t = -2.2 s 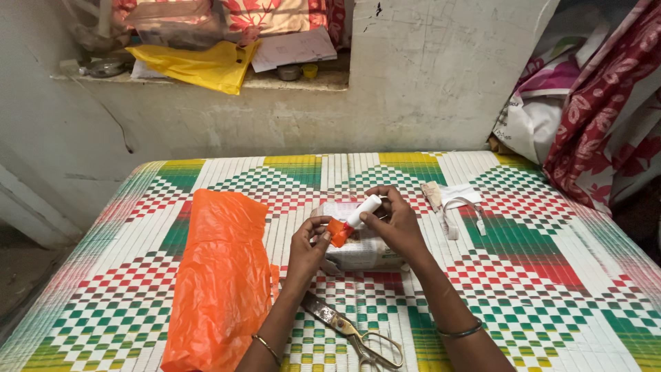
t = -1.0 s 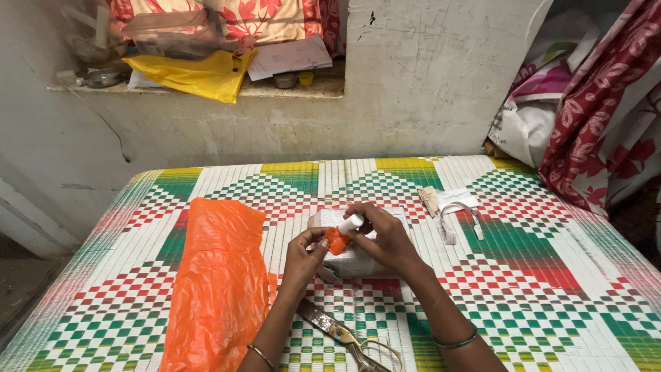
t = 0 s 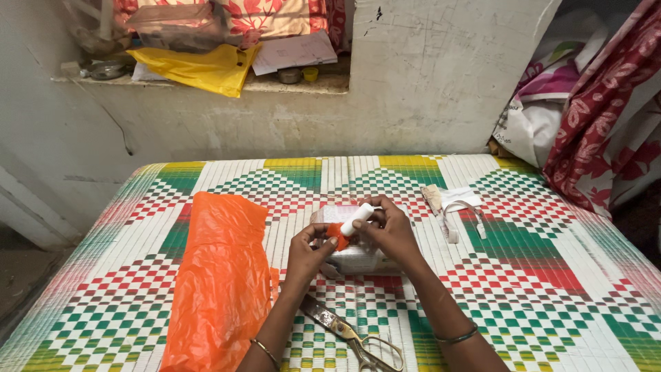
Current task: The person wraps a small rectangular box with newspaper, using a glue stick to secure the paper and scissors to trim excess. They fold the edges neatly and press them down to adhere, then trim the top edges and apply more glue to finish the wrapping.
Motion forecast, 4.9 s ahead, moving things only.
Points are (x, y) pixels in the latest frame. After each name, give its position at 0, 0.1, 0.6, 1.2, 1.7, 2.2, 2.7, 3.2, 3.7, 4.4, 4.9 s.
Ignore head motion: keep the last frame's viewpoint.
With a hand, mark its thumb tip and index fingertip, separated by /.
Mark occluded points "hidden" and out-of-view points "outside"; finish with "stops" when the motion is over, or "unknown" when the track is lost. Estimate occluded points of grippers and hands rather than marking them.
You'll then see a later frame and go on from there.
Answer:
white glue tube with red tip: (356, 219) (356, 220) (359, 219) (381, 204) (436, 251) stops
right hand: (355, 223)/(362, 204) (357, 224)/(364, 207) (360, 220)/(366, 206) (384, 205)/(391, 191) (430, 239)/(439, 231) (348, 228)/(349, 222) (347, 230)/(351, 230) (345, 231)/(349, 230) (343, 235)/(350, 231) (344, 246)/(349, 235) (345, 248)/(346, 238)

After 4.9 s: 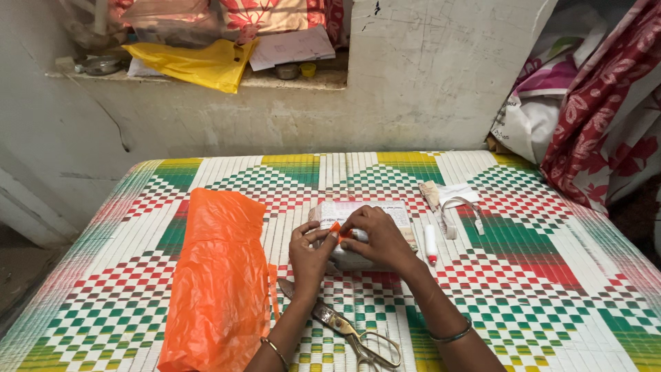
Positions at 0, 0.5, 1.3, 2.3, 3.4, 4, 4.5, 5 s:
newspaper-wrapped box: (359, 237) (359, 237) (359, 237) (359, 237) (375, 236) (388, 230) (369, 239) (355, 241)
small orange plastic bow: (338, 231) (337, 232) (338, 235) (333, 246) (348, 225) stops
left hand: (335, 235)/(331, 233) (332, 240)/(334, 232) (329, 241)/(334, 238) (326, 240)/(332, 236) (335, 280)/(309, 218) (336, 258)/(311, 207) (309, 224)/(303, 216) (303, 222)/(295, 211)
right hand: (344, 244)/(345, 235) (345, 244)/(346, 235) (354, 248)/(349, 246) (354, 240)/(348, 227) (409, 269)/(405, 194) (402, 219)/(407, 193) (404, 224)/(406, 209) (396, 214)/(393, 219)

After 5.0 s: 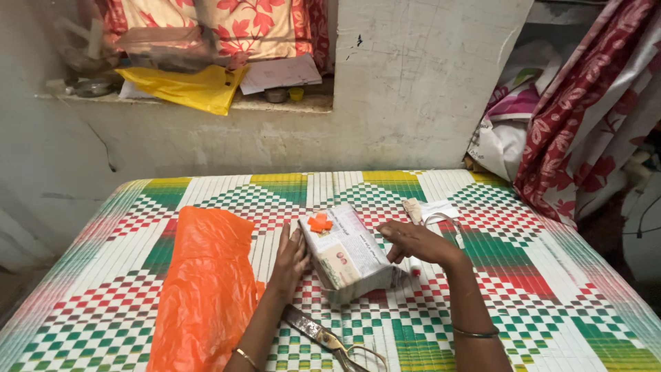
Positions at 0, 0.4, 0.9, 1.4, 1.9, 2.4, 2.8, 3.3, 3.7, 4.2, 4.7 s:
newspaper-wrapped box: (346, 251) (341, 252) (343, 252) (351, 259) (359, 261) (355, 252) (347, 246) (350, 259) (359, 261) (367, 255) (367, 255)
white glue tube with red tip: (417, 266) (417, 266) (417, 266) (417, 266) (417, 266) (417, 266) (417, 266) (417, 266) (417, 266) (435, 257) (437, 268)
left hand: (294, 237)/(286, 227) (295, 237)/(284, 225) (322, 252)/(307, 239) (328, 257)/(324, 234) (356, 266)/(359, 259) (389, 333)/(394, 287) (374, 316)/(378, 295) (389, 336)/(378, 306) (388, 320)/(391, 299) (395, 322)/(399, 299) (391, 321)/(387, 311)
right hand: (384, 228)/(382, 233) (373, 238)/(369, 237) (368, 240)/(371, 249) (373, 241)/(383, 261) (397, 235)/(403, 220) (394, 239)/(385, 219) (393, 227)/(395, 202) (404, 247)/(406, 233) (438, 269)/(430, 255) (427, 275)/(416, 265) (433, 274)/(428, 256)

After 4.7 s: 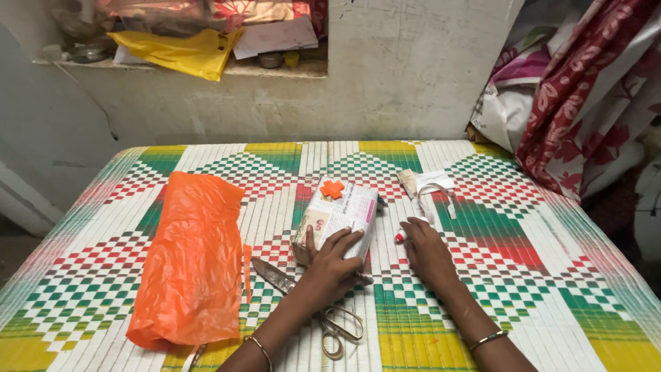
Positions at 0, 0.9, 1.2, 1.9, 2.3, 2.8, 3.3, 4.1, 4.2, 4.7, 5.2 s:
newspaper-wrapped box: (338, 219) (343, 216) (342, 216) (336, 217) (334, 218) (324, 206) (303, 212) (312, 204) (312, 208) (321, 202) (321, 202)
white glue tube with red tip: (406, 232) (425, 217) (419, 220) (405, 225) (377, 249) (372, 250) (335, 225) (321, 259) (315, 259) (302, 248) (304, 244)
left hand: (359, 283)/(356, 273) (353, 281)/(346, 275) (351, 269)/(345, 266) (335, 272)/(332, 266) (326, 264)/(328, 257) (298, 227)/(295, 224) (299, 244)/(290, 242) (277, 236)/(277, 195) (279, 237)/(272, 201) (281, 236)/(279, 229) (281, 239)/(285, 237)
right hand: (406, 241)/(402, 222) (424, 222)/(429, 214) (416, 223)/(422, 214) (399, 229)/(406, 219) (376, 258)/(374, 237) (371, 262)/(369, 233) (331, 238)/(339, 219) (313, 264)/(323, 250) (308, 264)/(318, 251) (299, 255)/(307, 244) (302, 251)/(309, 239)

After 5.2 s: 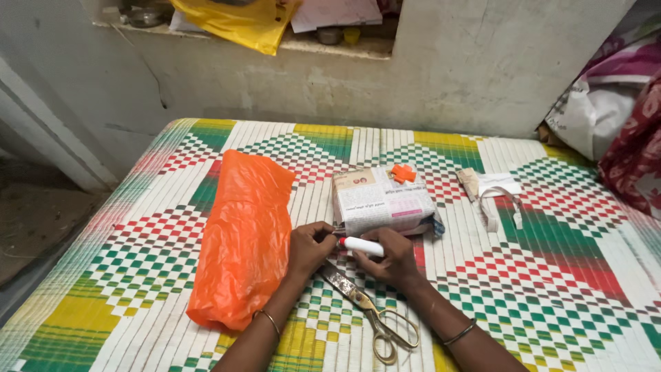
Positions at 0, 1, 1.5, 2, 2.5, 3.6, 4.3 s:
white glue tube with red tip: (362, 246) (362, 259) (363, 254) (362, 255) (367, 252) (385, 228) (427, 278)
left hand: (333, 235)/(337, 233) (334, 236)/(336, 235) (334, 236)/(338, 236) (335, 236)/(339, 237) (335, 236)/(339, 236) (331, 236)/(339, 234) (345, 250)/(351, 240)
right hand: (357, 252)/(365, 240) (353, 263)/(362, 251) (355, 260)/(363, 248) (354, 260)/(363, 249) (359, 259)/(365, 243) (378, 237)/(390, 219) (422, 267)/(423, 250)

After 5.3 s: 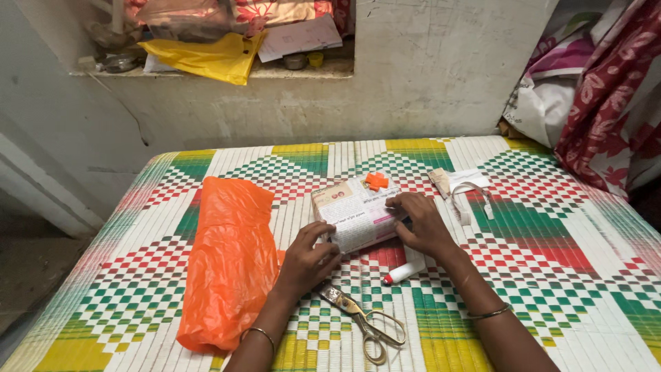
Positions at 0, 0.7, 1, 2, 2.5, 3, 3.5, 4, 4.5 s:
left hand: (337, 258)/(332, 252) (339, 250)/(335, 245) (338, 247)/(336, 238) (341, 246)/(334, 212) (349, 268)/(326, 213) (325, 258)/(333, 246) (327, 258)/(330, 244) (332, 259)/(333, 249) (333, 255)/(331, 248)
right hand: (400, 225)/(392, 206) (402, 225)/(390, 208) (401, 226)/(390, 209) (401, 227)/(390, 210) (402, 227)/(391, 211) (359, 251)/(353, 243) (357, 262)/(342, 244) (352, 264)/(337, 250) (373, 230)/(370, 220)

